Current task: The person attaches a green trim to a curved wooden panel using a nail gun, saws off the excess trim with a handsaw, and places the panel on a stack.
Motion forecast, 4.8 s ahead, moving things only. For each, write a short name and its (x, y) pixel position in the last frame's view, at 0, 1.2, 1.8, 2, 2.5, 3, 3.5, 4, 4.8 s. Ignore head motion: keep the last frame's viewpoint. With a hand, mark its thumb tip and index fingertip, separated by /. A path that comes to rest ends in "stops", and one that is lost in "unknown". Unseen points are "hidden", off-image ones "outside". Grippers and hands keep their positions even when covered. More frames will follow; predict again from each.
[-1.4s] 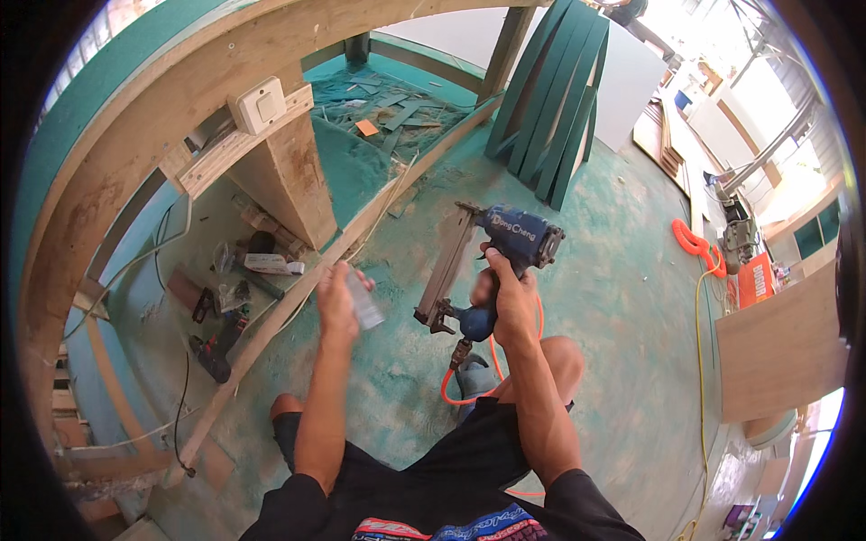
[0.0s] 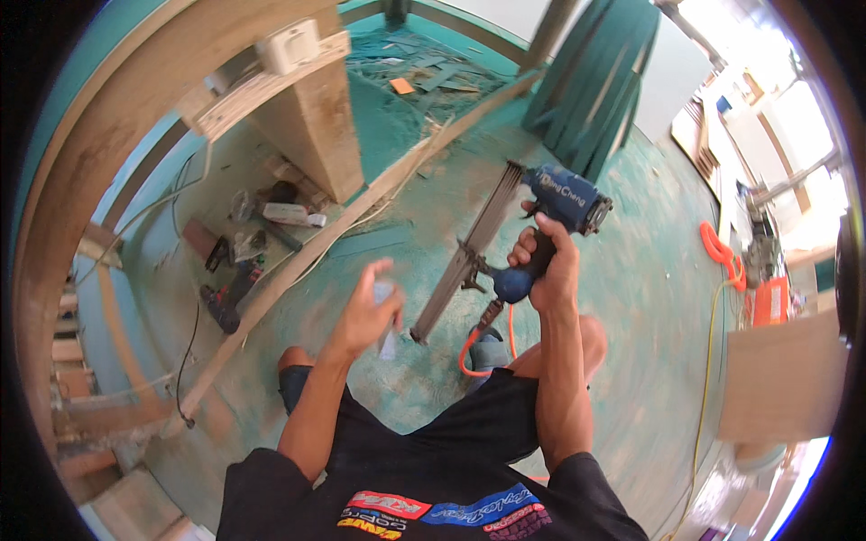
blue pneumatic nail gun: (539, 227) (444, 287) (436, 282) (437, 282) (439, 283) (446, 276) (443, 273) (479, 261) (443, 250)
left hand: (405, 298)/(393, 262) (410, 273)/(422, 256) (410, 267)/(423, 254) (410, 268)/(423, 256) (402, 256)/(406, 255) (419, 252)/(422, 241) (414, 248)/(419, 274) (254, 321)/(295, 320) (289, 284)/(318, 266)
right hand: (542, 218)/(526, 206) (440, 300)/(429, 275) (434, 294)/(425, 275) (434, 293)/(425, 274) (436, 289)/(423, 274) (448, 275)/(433, 267) (457, 266)/(430, 260) (493, 230)/(468, 235) (442, 241)/(428, 243)

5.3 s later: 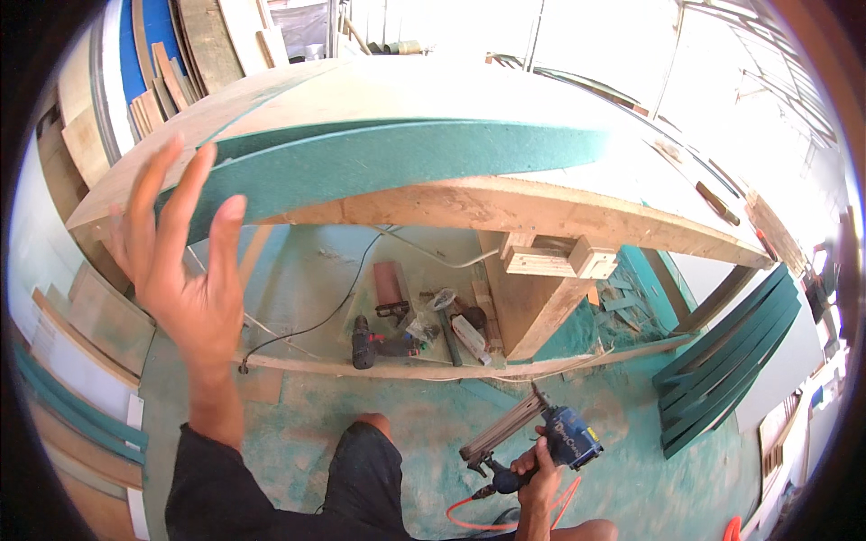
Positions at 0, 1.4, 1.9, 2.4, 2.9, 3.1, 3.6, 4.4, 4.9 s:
blue pneumatic nail gun: (548, 440) (549, 402) (514, 282) (503, 262) (485, 256) (489, 267) (415, 281) (388, 272) (349, 274)
left hand: (227, 196)/(200, 158) (228, 157)/(232, 135) (232, 152)/(235, 130) (236, 151)/(237, 131) (238, 151)/(241, 127) (236, 152)/(239, 128) (237, 150)/(239, 127) stops
right hand: (543, 438)/(540, 429) (533, 410)/(537, 397) (457, 298)/(481, 283) (437, 268)/(465, 265) (411, 268)/(451, 259) (416, 280)/(452, 270) (348, 317)/(373, 300) (318, 304)/(347, 285) (288, 304)/(313, 288)

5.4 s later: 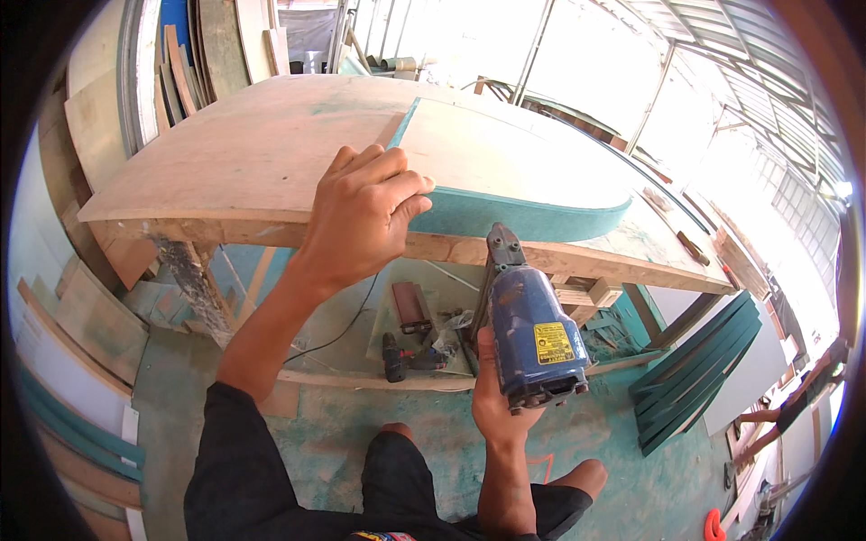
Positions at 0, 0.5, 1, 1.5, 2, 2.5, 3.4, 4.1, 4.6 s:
blue pneumatic nail gun: (528, 327) (510, 328) (482, 307) (482, 312) (448, 302) (442, 301) (430, 301) (479, 354) (470, 314)
left hand: (423, 202)/(428, 188) (385, 204)/(385, 178) (385, 199)/(386, 180) (386, 196)/(388, 181) (372, 202)/(386, 175) (366, 206)/(382, 181) (360, 208)/(380, 177) (363, 199)/(383, 173) (362, 192)/(377, 167)
right hand: (474, 346)/(496, 330) (459, 353)/(476, 338) (443, 335)/(451, 322) (437, 342)/(449, 319) (427, 352)/(456, 296) (418, 348)/(444, 294) (409, 345)/(436, 288) (447, 394)/(482, 347) (485, 341)/(486, 274)

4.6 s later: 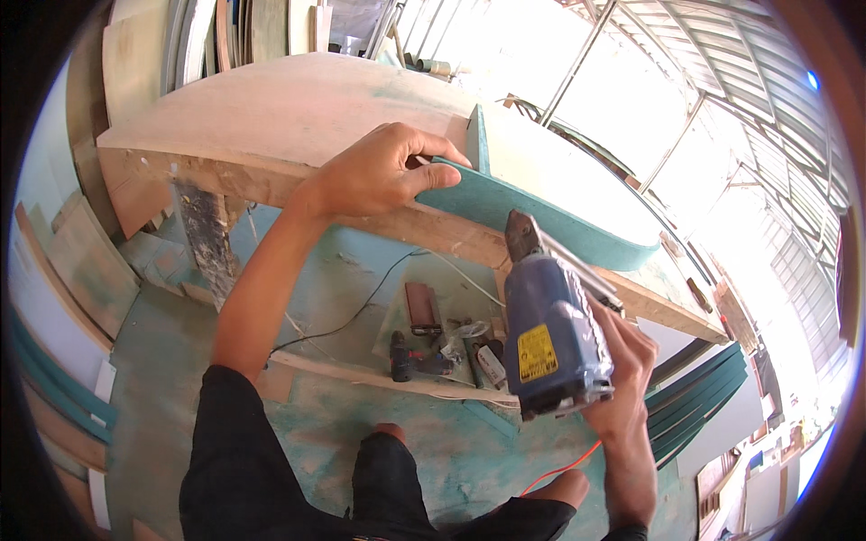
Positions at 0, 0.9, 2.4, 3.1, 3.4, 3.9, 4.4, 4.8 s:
blue pneumatic nail gun: (552, 322) (621, 412) (722, 483) (744, 448) (733, 453) (729, 463) (709, 437) (710, 432)
curved wooden panel with green trim: (552, 181) (563, 195) (611, 252) (576, 241) (542, 215) (531, 202) (527, 186) (521, 192)
left hand: (462, 183)/(471, 162) (512, 237)/(517, 211) (616, 340)/(562, 371) (521, 303)/(498, 346) (481, 262)/(465, 319) (483, 260)/(471, 322) (522, 229)/(482, 275) (518, 246)/(485, 293)
right hand: (560, 348)/(575, 287) (625, 425)/(645, 380) (722, 479)/(718, 486) (740, 443)/(739, 453) (730, 450)/(728, 460) (723, 460)/(720, 469) (705, 437)/(705, 450) (705, 432)/(705, 445)

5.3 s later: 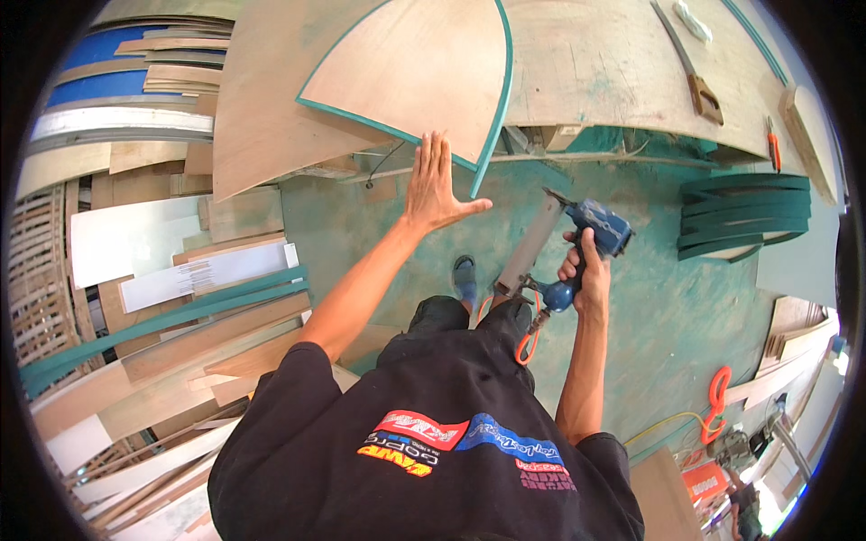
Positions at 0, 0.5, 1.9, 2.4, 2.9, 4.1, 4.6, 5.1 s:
blue pneumatic nail gun: (575, 243) (531, 231) (523, 227) stops
curved wooden panel with green trim: (425, 76) (435, 88) (451, 95) stops
right hand: (589, 231)/(571, 238) (544, 217)/(521, 227) (529, 216)/(510, 225) stops

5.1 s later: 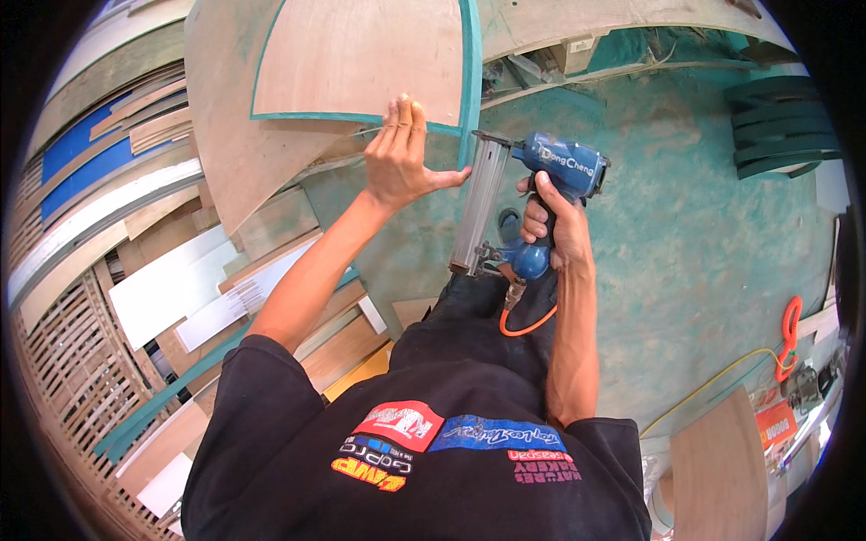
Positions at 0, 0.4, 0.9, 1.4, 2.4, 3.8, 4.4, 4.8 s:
blue pneumatic nail gun: (541, 187) (540, 187) (540, 185) (539, 185) (676, 262) (696, 282) hidden hidden
curved wooden panel with green trim: (372, 57) (372, 57) (372, 57) (372, 57) (350, 32) (363, 16) stops
right hand: (543, 173)/(526, 190) (542, 173)/(525, 191) (546, 170)/(525, 185) (543, 170)/(521, 183) (707, 265)/(692, 261) (721, 288)/(708, 282) unknown

